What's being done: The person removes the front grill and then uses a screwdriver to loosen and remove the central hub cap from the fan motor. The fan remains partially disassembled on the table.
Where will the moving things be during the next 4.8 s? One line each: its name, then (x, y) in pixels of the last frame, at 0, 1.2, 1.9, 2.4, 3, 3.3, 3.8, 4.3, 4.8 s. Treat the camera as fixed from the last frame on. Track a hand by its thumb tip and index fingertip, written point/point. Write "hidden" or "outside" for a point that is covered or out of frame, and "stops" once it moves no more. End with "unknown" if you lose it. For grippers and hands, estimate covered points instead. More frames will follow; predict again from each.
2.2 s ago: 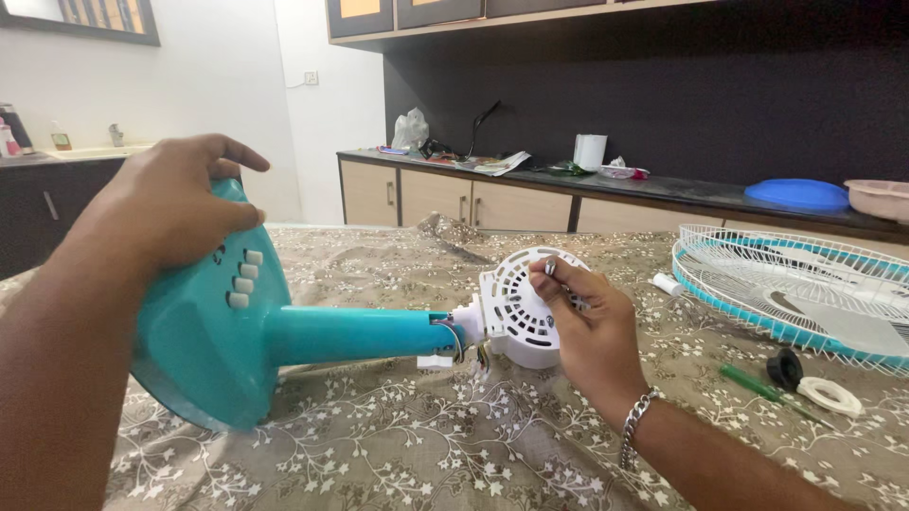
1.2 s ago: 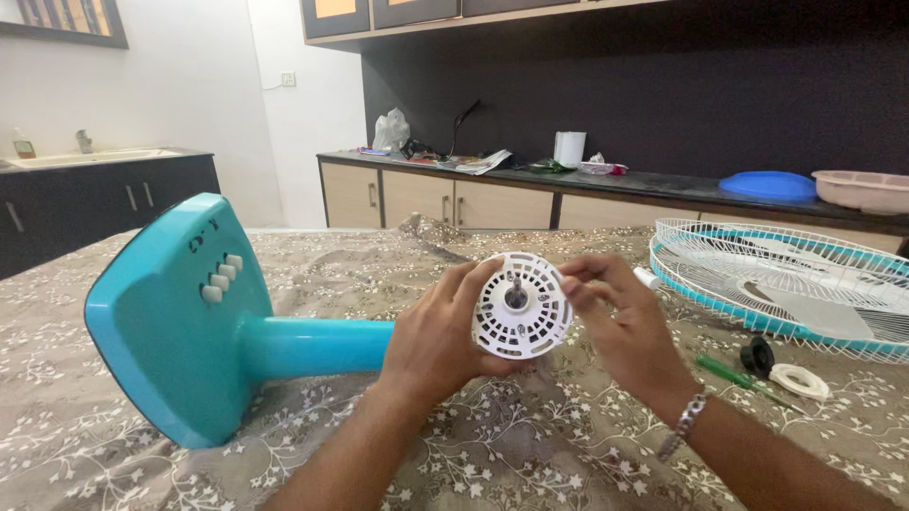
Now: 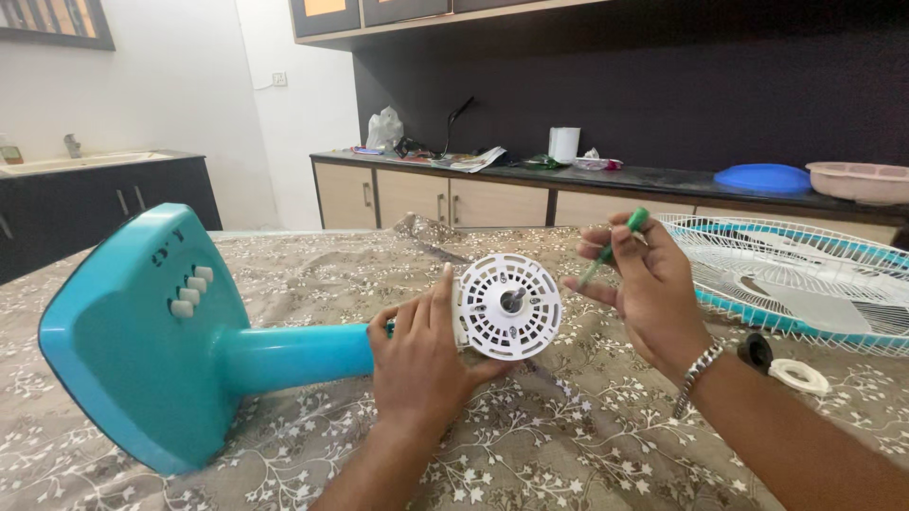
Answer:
green-handled screwdriver: (609, 250) (547, 254) (526, 246) (519, 258) (516, 251) (520, 258) stops
right hand: (624, 231)/(606, 232) (547, 240)/(558, 225) (516, 251)/(541, 198) (518, 241)/(515, 210) (526, 246)/(523, 206) (515, 252)/(514, 219) (524, 250)/(525, 205) (543, 244)/(532, 224) (527, 246)/(524, 221)

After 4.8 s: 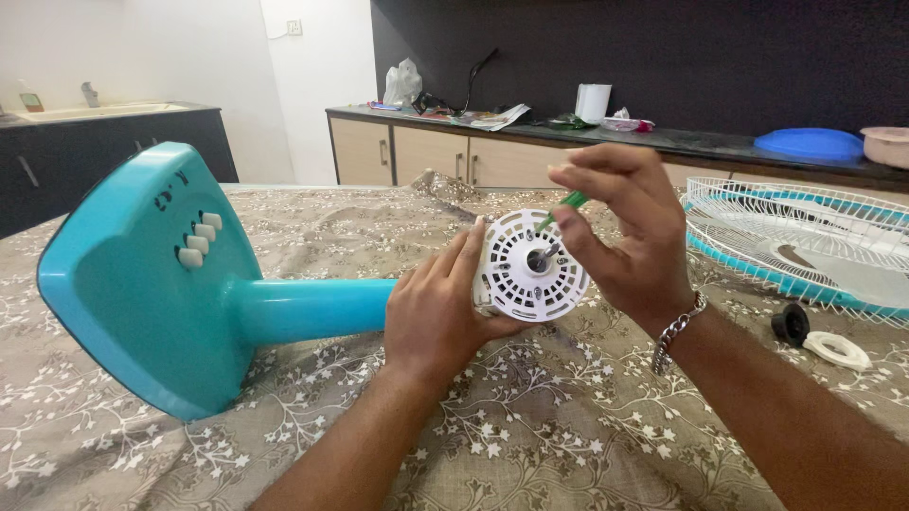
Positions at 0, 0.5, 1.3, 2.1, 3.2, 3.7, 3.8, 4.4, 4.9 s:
green-handled screwdriver: (561, 209) (563, 207) (569, 212) (563, 207) (564, 196) (575, 219) (571, 224) (562, 223) (564, 219)
right hand: (559, 203)/(558, 174) (554, 197)/(558, 166) (556, 207)/(568, 154) (548, 215)/(551, 171) (577, 201)/(574, 156) (532, 247)/(538, 243) stops

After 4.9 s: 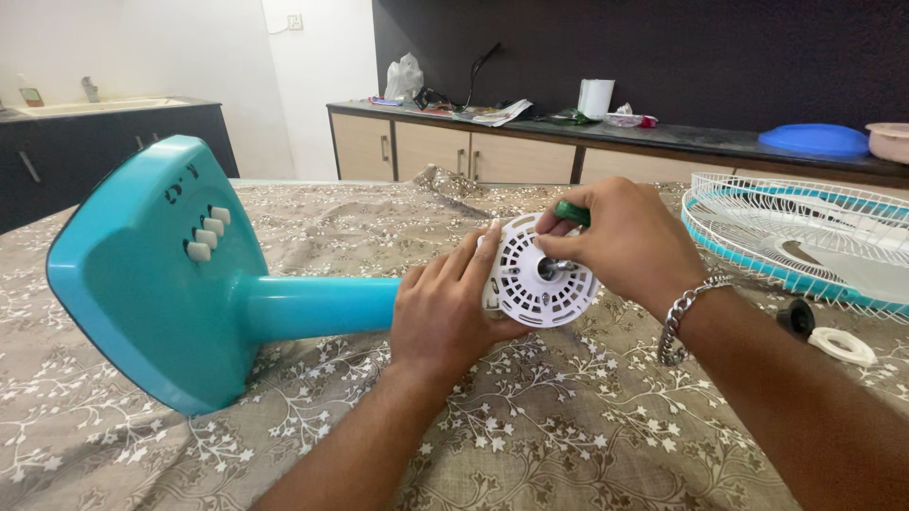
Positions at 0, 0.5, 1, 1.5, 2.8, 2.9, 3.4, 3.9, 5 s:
green-handled screwdriver: (571, 213) (673, 206) (698, 301) (671, 237) (615, 233) (612, 225) (603, 230) (605, 232) (598, 226)
right hand: (540, 248)/(549, 238) (628, 235)/(631, 236) (665, 325)/(669, 325) (687, 207)/(656, 230) (597, 240)/(614, 206) (599, 229)/(622, 187) (601, 238)/(600, 192) (601, 234)/(602, 196) (600, 226)/(602, 167)

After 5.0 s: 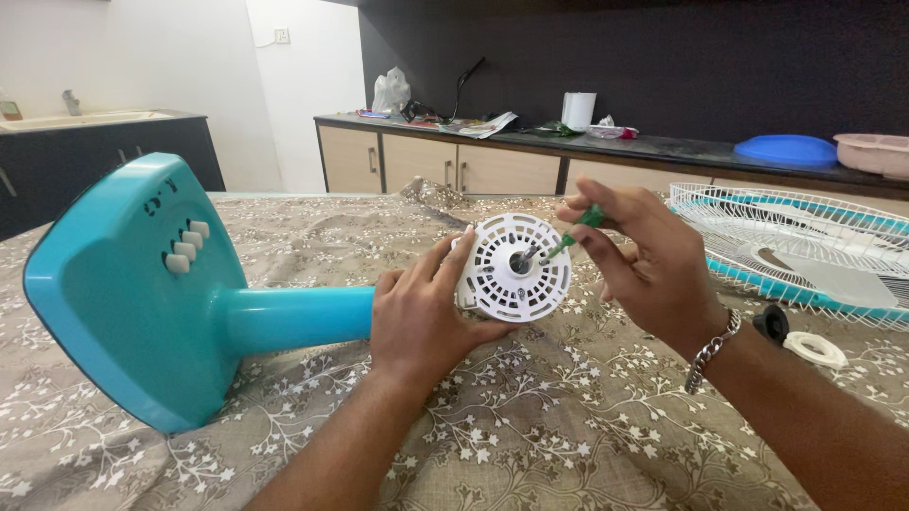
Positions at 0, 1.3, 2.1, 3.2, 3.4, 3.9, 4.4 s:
right hand: (575, 235)/(574, 179) (575, 240)/(585, 186) (560, 260)/(565, 218) (578, 234)/(574, 190) (573, 233)/(578, 181) (575, 237)/(576, 193) (570, 247)/(577, 201)

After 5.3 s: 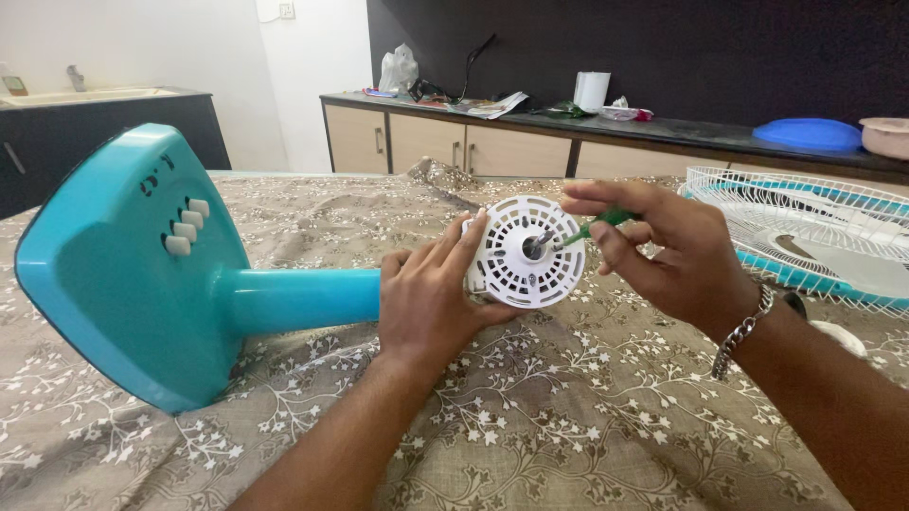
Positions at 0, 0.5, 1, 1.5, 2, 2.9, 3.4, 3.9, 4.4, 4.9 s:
green-handled screwdriver: (592, 227) (588, 222) (595, 216) (591, 215) (595, 220) (596, 216) (592, 230) (594, 224) (642, 204) (595, 241)
right hand: (594, 230)/(584, 188) (583, 235)/(586, 180) (588, 227)/(599, 161) (590, 234)/(601, 166) (600, 220)/(600, 174) (600, 225)/(600, 178) (609, 237)/(592, 200) (607, 232)/(600, 193) (640, 174)/(624, 148) (556, 264)/(560, 253)

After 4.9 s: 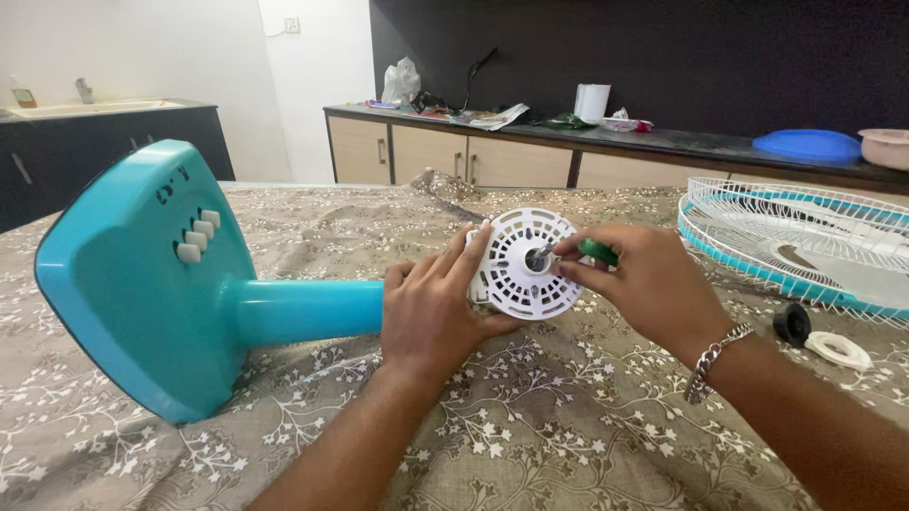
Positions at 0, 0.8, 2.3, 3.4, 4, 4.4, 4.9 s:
green-handled screwdriver: (598, 251) (608, 263) (646, 223) (622, 242) (596, 236) (590, 244) (602, 230)
right hand: (560, 274)/(563, 263) (564, 267)/(576, 260) (683, 180)/(636, 211) (613, 245)/(621, 230) (589, 257)/(632, 197) (586, 255)/(593, 222) (608, 230)/(627, 166)

